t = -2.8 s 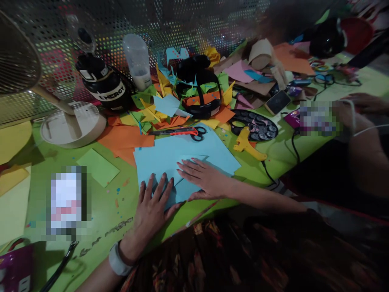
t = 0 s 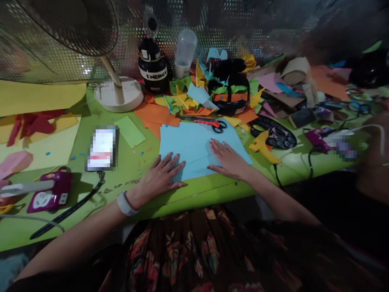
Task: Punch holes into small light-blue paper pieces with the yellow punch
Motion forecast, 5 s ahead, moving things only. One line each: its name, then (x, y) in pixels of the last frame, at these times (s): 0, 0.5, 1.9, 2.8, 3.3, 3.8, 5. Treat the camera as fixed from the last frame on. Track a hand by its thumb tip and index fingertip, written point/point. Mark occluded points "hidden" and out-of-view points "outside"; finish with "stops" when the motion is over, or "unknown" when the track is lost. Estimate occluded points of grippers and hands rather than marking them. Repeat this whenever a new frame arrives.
light-blue folded paper sheet: (193, 156) (190, 153) (187, 117) (190, 153) (187, 145) (184, 144) (188, 143)
left hand: (182, 185)/(185, 163) (176, 189)/(179, 167) (167, 142)/(146, 107) (172, 169)/(182, 163) (174, 152)/(171, 155) (172, 150)/(168, 150) (191, 179)/(193, 154)
right hand: (208, 168)/(207, 142) (183, 185)/(180, 155) (207, 128)/(207, 126) (210, 154)/(196, 153) (196, 145)/(199, 148) (193, 141)/(199, 143) (190, 171)/(189, 153)

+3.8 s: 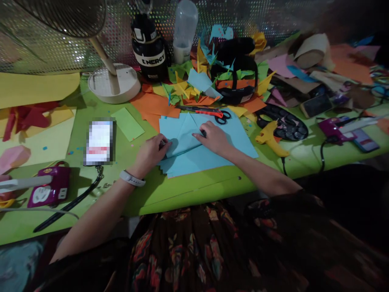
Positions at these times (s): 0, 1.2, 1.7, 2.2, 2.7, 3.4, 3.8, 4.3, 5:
light-blue folded paper sheet: (185, 136) (190, 134) (191, 132) (191, 131) (186, 134) (191, 137) (192, 136) (194, 130) (190, 136)
left hand: (171, 143)/(168, 143) (192, 173)/(194, 148) stops
right hand: (194, 134)/(200, 135) (191, 165)/(189, 146) (191, 170)/(191, 148) (192, 166)/(195, 144) (194, 145)/(199, 145) (200, 146)/(208, 143) stops

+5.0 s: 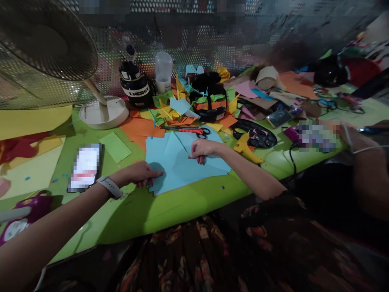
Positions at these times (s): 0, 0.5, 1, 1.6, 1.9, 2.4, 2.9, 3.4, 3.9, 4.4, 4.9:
red and black utility knife: (188, 130) (188, 130) (183, 129) (191, 141) (198, 150) (199, 155) (197, 157) (198, 158) (196, 159) (197, 161) (188, 164)
left hand: (167, 175)/(152, 185) (178, 172)/(175, 162) (186, 193)/(180, 165) (183, 190)/(176, 163) (183, 190)/(176, 163) (183, 189)/(178, 163) (182, 189)/(177, 162) (167, 162)/(177, 154) stops
right hand: (186, 160)/(193, 155) (187, 132)/(188, 126) (189, 132)/(189, 128) (200, 142)/(195, 139) (205, 151)/(198, 147) (207, 156)/(199, 151) (206, 159)/(198, 154) (204, 160)/(196, 154) (203, 162)/(195, 155) (201, 164)/(193, 158) (196, 167)/(188, 161)

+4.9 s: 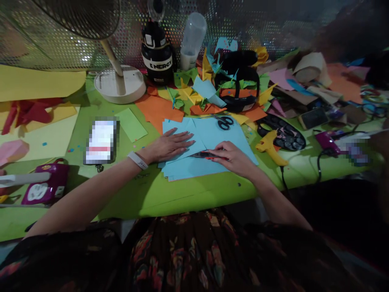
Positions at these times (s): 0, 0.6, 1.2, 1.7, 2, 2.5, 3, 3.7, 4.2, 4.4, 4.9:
light-blue folded paper sheet: (189, 141) (188, 142) (186, 142) (186, 143) (188, 139) (191, 133) (187, 141) (190, 149) (189, 152) (191, 150) (188, 138)
light-blue paper strip: hidden hidden hidden hidden hidden (193, 144) (188, 129) (185, 127) (172, 104) (171, 104) (163, 101)
red and black utility knife: (207, 154) (199, 158) (193, 160) (187, 172) (214, 136) (237, 127) (235, 131) stops
left hand: (185, 150)/(196, 143) (185, 150)/(195, 143) (184, 151)/(195, 144) (184, 152)/(195, 144) (187, 159)/(188, 135) (187, 146)/(179, 141) (181, 140)/(178, 124) (183, 143)/(188, 124) (163, 110)/(179, 97) (168, 108)/(178, 87) (182, 132)/(183, 133)
right hand: (214, 159)/(206, 151) (207, 163)/(199, 155) (201, 165)/(192, 158) (198, 173)/(188, 167) (216, 144)/(212, 134) (208, 131)/(207, 119) (198, 114)/(195, 119) (191, 130)/(195, 126) (192, 135)/(198, 136) (193, 132)/(200, 132) (205, 119)/(213, 113)

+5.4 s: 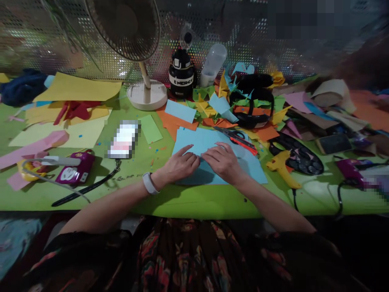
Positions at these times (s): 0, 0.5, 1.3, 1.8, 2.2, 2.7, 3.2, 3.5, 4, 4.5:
light-blue folded paper sheet: (199, 158) (197, 165) (197, 154) (194, 153) (197, 153) (197, 153) (199, 152) (201, 153) (204, 152) (199, 159)
left hand: (197, 160)/(200, 164) (192, 166)/(193, 165) (190, 161)/(190, 163) (179, 159)/(172, 160) (191, 173)/(190, 156) (204, 190)/(201, 156) (203, 190)/(204, 159) stops
right hand: (207, 158)/(200, 157) (206, 164)/(202, 165) (199, 163)/(202, 164) (201, 161)/(204, 163) (202, 161)/(203, 163) (201, 162)/(203, 163) (218, 162)/(220, 163) (223, 161)/(225, 163) (223, 160)/(223, 156) (197, 180)/(202, 160)

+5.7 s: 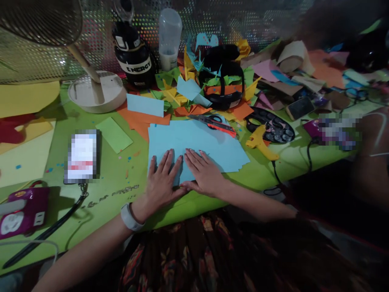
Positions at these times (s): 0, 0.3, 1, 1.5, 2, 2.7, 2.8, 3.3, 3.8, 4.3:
left hand: (190, 186)/(183, 157) (189, 191)/(174, 157) (173, 193)/(156, 163) (178, 164)/(172, 167) (185, 165)/(170, 169) (187, 164)/(170, 172) (183, 165)/(166, 174) (149, 162)/(135, 172) (171, 166)/(175, 157) (167, 161)/(170, 162)
right hand: (181, 185)/(184, 157) (181, 185)/(183, 158) (201, 173)/(205, 150) (182, 163)/(191, 162) (194, 163)/(207, 158) (182, 164)/(199, 161) (183, 163)/(199, 160) (189, 163)/(192, 156) (189, 158)/(195, 154) (187, 161)/(188, 155)

